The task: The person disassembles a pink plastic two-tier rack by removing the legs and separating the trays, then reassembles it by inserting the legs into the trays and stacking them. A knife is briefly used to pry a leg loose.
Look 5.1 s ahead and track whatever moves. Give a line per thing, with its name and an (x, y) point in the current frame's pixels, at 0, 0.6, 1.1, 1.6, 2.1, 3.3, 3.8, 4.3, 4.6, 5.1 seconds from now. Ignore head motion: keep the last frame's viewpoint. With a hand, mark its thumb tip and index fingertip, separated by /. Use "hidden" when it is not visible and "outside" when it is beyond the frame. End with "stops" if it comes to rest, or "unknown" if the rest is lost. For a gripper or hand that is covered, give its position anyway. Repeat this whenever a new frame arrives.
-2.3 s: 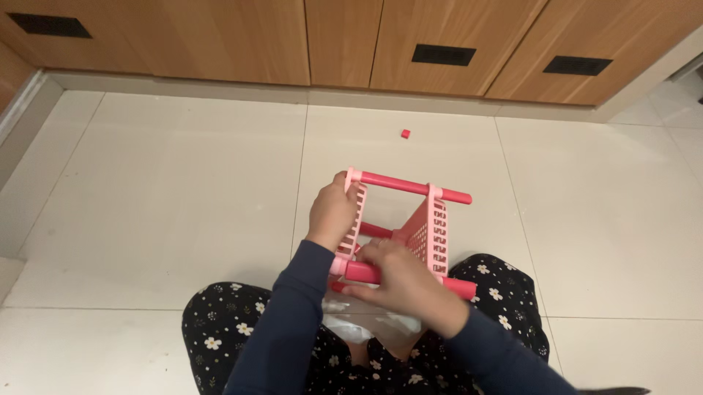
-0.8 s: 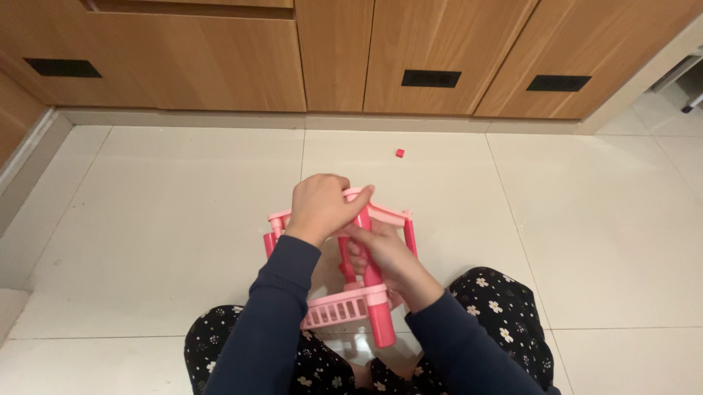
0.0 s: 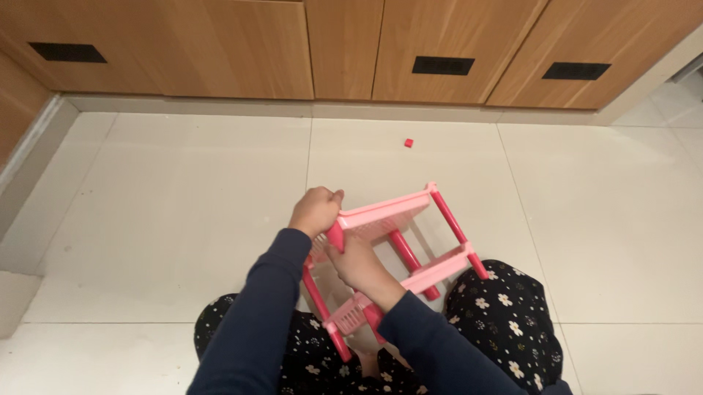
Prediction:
pink perforated tray: (371, 222) (354, 196) (365, 191) (356, 198) (361, 198) (262, 198) (245, 202) stops
pink perforated tray with short legs: (404, 285) (420, 254) (422, 258) (388, 278) (392, 285) (396, 225) (357, 183) (352, 187) stops
long red plastic tube: (404, 250) (396, 209) (400, 195) (419, 173) (431, 209) (458, 234) (405, 209) stops
long red plastic tube: (448, 217) (435, 173) (407, 167) (400, 203) (364, 244) (367, 249) (336, 214) (328, 220) stops
long red plastic tube: (339, 244) (343, 252) (353, 300) (331, 290) (323, 298) (343, 162) (322, 127) stops
long red plastic tube: (315, 294) (326, 286) (345, 267) (362, 251) hidden (407, 153) (380, 123) stops
small red plastic cap: hidden (285, 277) (285, 277) (285, 277) (285, 277) (285, 277) (285, 277) (271, 263) (263, 255) (250, 242)
small red plastic cap: hidden (422, 286) (422, 286) (422, 286) (422, 286) (422, 286) (422, 286) (419, 288) (389, 301) (270, 239)
left hand: (331, 187)/(321, 207) (327, 177)/(319, 204) (380, 191)/(361, 195) (350, 206)/(349, 205) (350, 172)/(342, 200) (254, 236)/(249, 235) (232, 261)/(238, 255) (290, 313)/(292, 280) (305, 304)/(312, 294) (265, 244)/(257, 234)
right hand: (328, 246)/(332, 250) (331, 259)/(342, 254) (338, 313)/(345, 303) (399, 221)/(411, 198) (348, 236)/(345, 237) (359, 255)/(360, 247) (333, 224)/(336, 215) (411, 294)/(421, 269) (385, 304)/(385, 296) (275, 244)/(276, 234)

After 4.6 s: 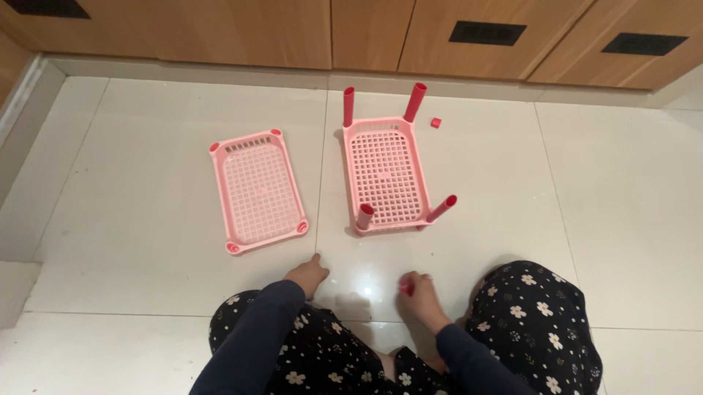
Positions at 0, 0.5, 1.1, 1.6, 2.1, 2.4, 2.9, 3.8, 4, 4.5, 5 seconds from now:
pink perforated tray with short legs: (384, 176) (384, 176) (384, 176) (384, 176) (384, 176) (384, 176) (386, 167) (388, 180) (394, 202) (414, 214) (432, 212)
long red plastic tube: (442, 208) (442, 208) (442, 208) (442, 208) (442, 208) (442, 208) (453, 194) hidden hidden hidden hidden
long red plastic tube: (365, 216) (365, 216) (365, 216) (365, 216) (365, 216) (365, 216) (382, 206) (361, 254) (367, 273) (369, 270) (380, 263)
long red plastic tube: (348, 106) (348, 106) (348, 106) (348, 106) (348, 106) (348, 106) (345, 104) (465, 163) (477, 186) (499, 214) (523, 205)
long red plastic tube: (414, 102) (414, 102) (414, 102) (414, 102) (414, 102) (414, 102) (410, 90) (428, 177) (448, 212) (468, 234) (500, 229)
small red plastic cap: (436, 123) (436, 123) (436, 123) (425, 121) (456, 136) (280, 200) (284, 186) stops
small red plastic cap: (275, 240) (261, 225) (263, 185) stops
small red plastic cap: (406, 289) (282, 219) (294, 202) stops
left hand: (317, 287)/(324, 277) (276, 225)/(267, 215) (373, 207)/(374, 189) (481, 196)/(467, 180) (395, 213)/(394, 201) (295, 246)/(279, 238) (324, 242)/(314, 229) (318, 198)/(327, 203) (330, 187)/(334, 200) (337, 179)/(344, 200) (350, 178)/(354, 196)
right hand: (402, 291)/(402, 282) (286, 225)/(287, 213) (442, 167)/(437, 163) (432, 141)/(422, 119) (451, 142)/(454, 127) (272, 207)/(268, 195) (356, 211)/(354, 201) (354, 256)/(357, 252) (353, 268)/(353, 264) (356, 265)/(356, 279) (367, 263)/(370, 276)

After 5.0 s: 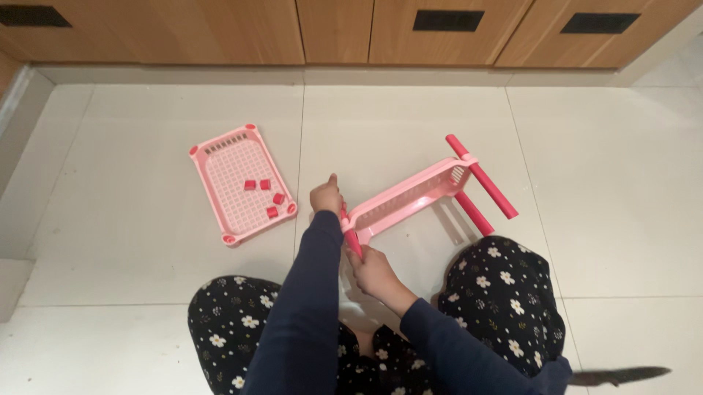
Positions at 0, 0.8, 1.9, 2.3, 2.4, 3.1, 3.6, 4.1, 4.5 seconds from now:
pink perforated tray with short legs: (406, 200) (381, 190) (361, 179) (361, 177) (372, 174) (391, 182) (265, 152) (318, 160) (323, 185)
long red plastic tube: hidden (388, 263) (410, 246) (445, 262) (455, 247) (391, 283) (312, 364) (392, 249) (412, 239)
long red plastic tube: (355, 247) (343, 286) (336, 279) (354, 275) (394, 248) (453, 219) (346, 142) (393, 108) (391, 153)
long red plastic tube: (493, 190) (430, 157) (329, 156) (269, 180) (271, 181) (283, 184) (293, 187) (379, 183) (373, 208)
long red plastic tube: (473, 214) (473, 177) (441, 137) (381, 131) (282, 175) (262, 207) (246, 232) (339, 237) (334, 257)
left hand: (334, 173)/(338, 190) (341, 202)/(340, 200) (325, 199)/(327, 203) (340, 207)/(341, 203) (354, 218)/(349, 223) (351, 97)/(354, 129) (219, 58)/(237, 84) (230, 106)/(241, 132) (250, 144)/(257, 167)
right hand: (349, 250)/(353, 263) (326, 275)/(326, 278) (399, 260)/(405, 257) (425, 234)/(420, 238) (432, 221)/(430, 225) (355, 210)/(346, 229) (349, 239)/(342, 262) (391, 235)/(388, 236) (418, 202)/(414, 200)

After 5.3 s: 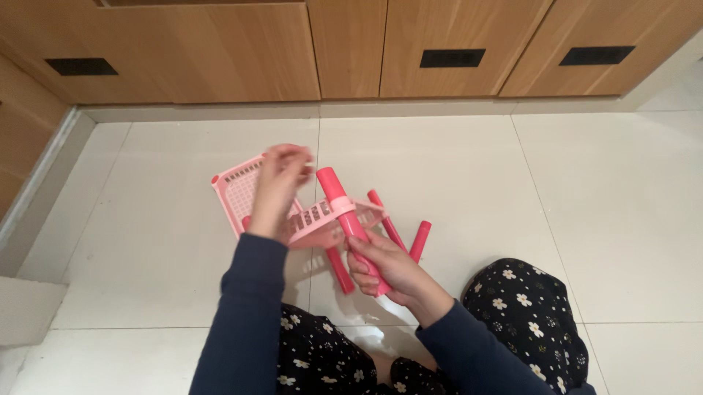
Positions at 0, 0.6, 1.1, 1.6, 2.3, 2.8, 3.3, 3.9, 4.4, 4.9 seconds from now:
pink perforated tray with short legs: (330, 223) (337, 225) (356, 211) (260, 185) (330, 207) (324, 235) (290, 266) (281, 276) (316, 224) (293, 225)
long red plastic tube: (365, 252) (372, 266) (344, 266) (366, 281) (413, 254) stops
long red plastic tube: (393, 233) (398, 240) (424, 239) (334, 180) (435, 179) (405, 227) (371, 268) (372, 277) (328, 248) (310, 348)
long red plastic tube: (341, 271) (347, 275) (318, 250) (295, 229) (403, 217) hidden hidden hidden (387, 244) (359, 175)
left hand: (300, 152)/(297, 151) (344, 145)/(356, 155) (314, 132)/(319, 155) (189, 81)/(203, 105) (232, 158)/(232, 187) (228, 204)/(231, 208) (357, 203)/(355, 215) (367, 194)/(366, 212) (293, 142)/(301, 165) (305, 132)/(311, 150)
right hand: (355, 238)/(351, 246) (365, 239)/(357, 246) (338, 233)/(339, 250) (358, 265)/(358, 276) (471, 203)/(443, 217) (404, 218)/(400, 231) (371, 262)/(368, 274) (366, 254)/(359, 272) (318, 229)/(314, 249) (363, 242)/(346, 264)

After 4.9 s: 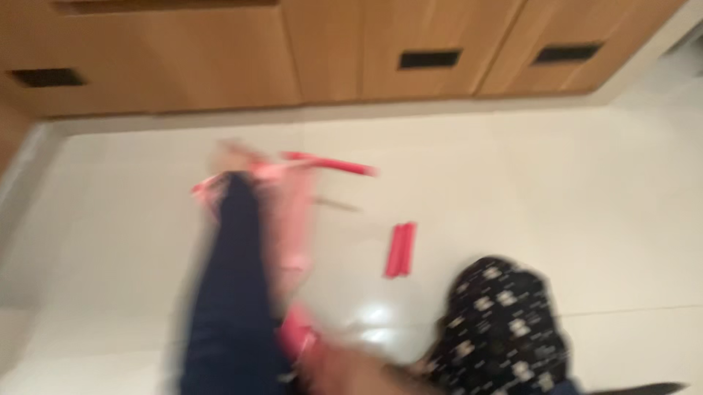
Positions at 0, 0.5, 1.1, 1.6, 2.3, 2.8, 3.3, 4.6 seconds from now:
pink perforated tray with short legs: (280, 219) (318, 212) (325, 247) (288, 237) (389, 192) (286, 110) (327, 158) (304, 227)
long red plastic tube: (299, 335) (392, 259) (377, 243) stops
long red plastic tube: (343, 166) (400, 165) (383, 220) (316, 253) (321, 254) (360, 246) (337, 270) (337, 270)
left hand: (285, 125)/(293, 143) (244, 132)/(254, 154) (239, 198)/(253, 218) (320, 167)/(299, 162) (308, 151)/(319, 168) (165, 78)/(184, 101) (232, 161)/(259, 183) (315, 230)/(326, 237)
right hand: (350, 231)/(335, 254) (386, 261)/(384, 266) (400, 210)/(377, 232) (338, 232)/(329, 248) (335, 233)/(340, 243) (356, 250)/(361, 246) (364, 251)/(368, 239) (389, 277)/(387, 264)

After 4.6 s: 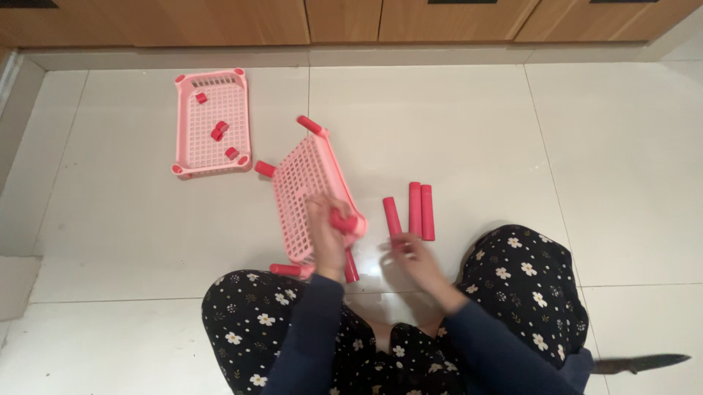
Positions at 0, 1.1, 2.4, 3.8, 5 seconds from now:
pink perforated tray with short legs: (308, 197) (328, 210) (307, 217) (315, 207) (315, 196)
black knife: (637, 363) (668, 271) (463, 170) (357, 115) (410, 247)
left hand: (319, 202)/(331, 209) (314, 136)/(316, 153) (374, 165)/(369, 163) (334, 206)/(344, 204) (350, 210)/(352, 203)
right hand: (395, 251)/(393, 237) (657, 288)/(650, 289) (499, 189)/(472, 168) (369, 146)/(370, 113) (445, 270)/(424, 238)

